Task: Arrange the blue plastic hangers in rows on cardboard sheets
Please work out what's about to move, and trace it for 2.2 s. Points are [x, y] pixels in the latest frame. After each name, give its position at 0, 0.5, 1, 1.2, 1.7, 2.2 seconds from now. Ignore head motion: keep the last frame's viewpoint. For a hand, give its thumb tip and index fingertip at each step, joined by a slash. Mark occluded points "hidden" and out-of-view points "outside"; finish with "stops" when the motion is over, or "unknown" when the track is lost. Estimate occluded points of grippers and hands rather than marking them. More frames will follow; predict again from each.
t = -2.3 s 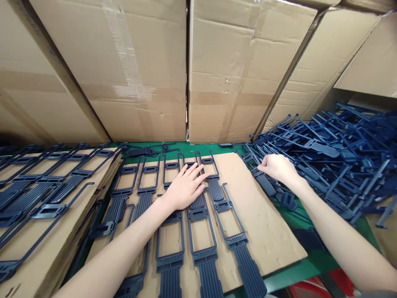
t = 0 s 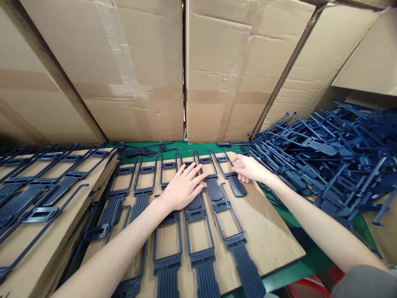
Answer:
blue plastic hanger: hidden hidden [277, 166] [276, 164] [271, 170] [272, 222]
right hand: [233, 170]/[232, 164] [246, 160]/[246, 159] [278, 168]/[279, 168] [278, 164]/[278, 165] [280, 169]/[280, 168] [284, 218]/[281, 212]

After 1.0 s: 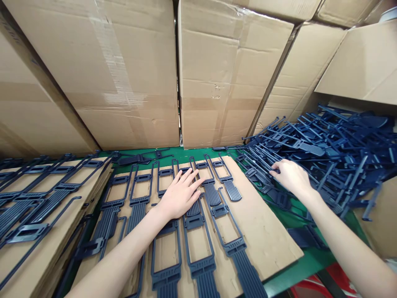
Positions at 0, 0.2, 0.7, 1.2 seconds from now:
blue plastic hanger: [272, 169] [271, 167] [266, 174] [271, 225]
right hand: [273, 171]/[274, 171] [273, 166]/[273, 168] [275, 172]/[275, 170] [281, 221]/[279, 215]

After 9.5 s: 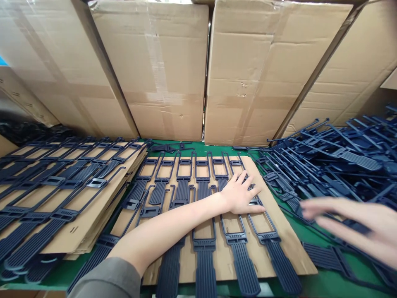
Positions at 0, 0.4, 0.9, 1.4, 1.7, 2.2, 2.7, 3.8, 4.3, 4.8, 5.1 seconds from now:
blue plastic hanger: hidden hidden [298, 166] [311, 159] [291, 171] [279, 182] [275, 183] [277, 181] [279, 182] [271, 179] [272, 178]

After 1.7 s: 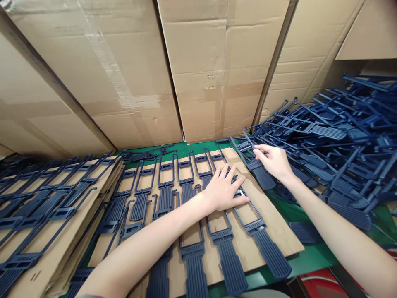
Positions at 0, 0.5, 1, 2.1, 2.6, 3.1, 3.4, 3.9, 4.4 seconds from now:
blue plastic hanger: [254, 164] [250, 174] [246, 175] [249, 172] [251, 173] [243, 172] [243, 171] stops
right hand: [255, 151]/[253, 149] [250, 163]/[248, 155] [246, 164]/[245, 161] [248, 163]/[247, 162] [249, 160]/[249, 158] [247, 163]/[247, 162] [246, 163]/[245, 162] [254, 155]/[251, 155] [285, 142]/[282, 141]

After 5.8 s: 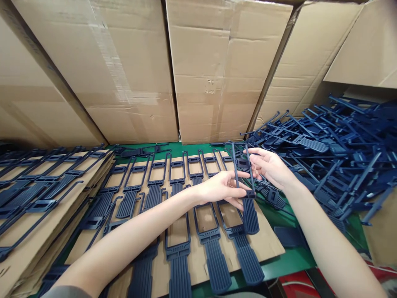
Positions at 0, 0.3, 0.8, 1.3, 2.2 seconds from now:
blue plastic hanger: [246, 187] [258, 207] [270, 223] [258, 217] [257, 220]
left hand: [252, 195]/[254, 179] [256, 238]/[259, 220] [236, 247]/[241, 232] [237, 244]/[242, 231] [246, 241]/[257, 226]
right hand: [250, 157]/[246, 155] [260, 169]/[262, 173] [256, 187]/[260, 188] [249, 186]/[247, 177] [245, 179]/[246, 181]

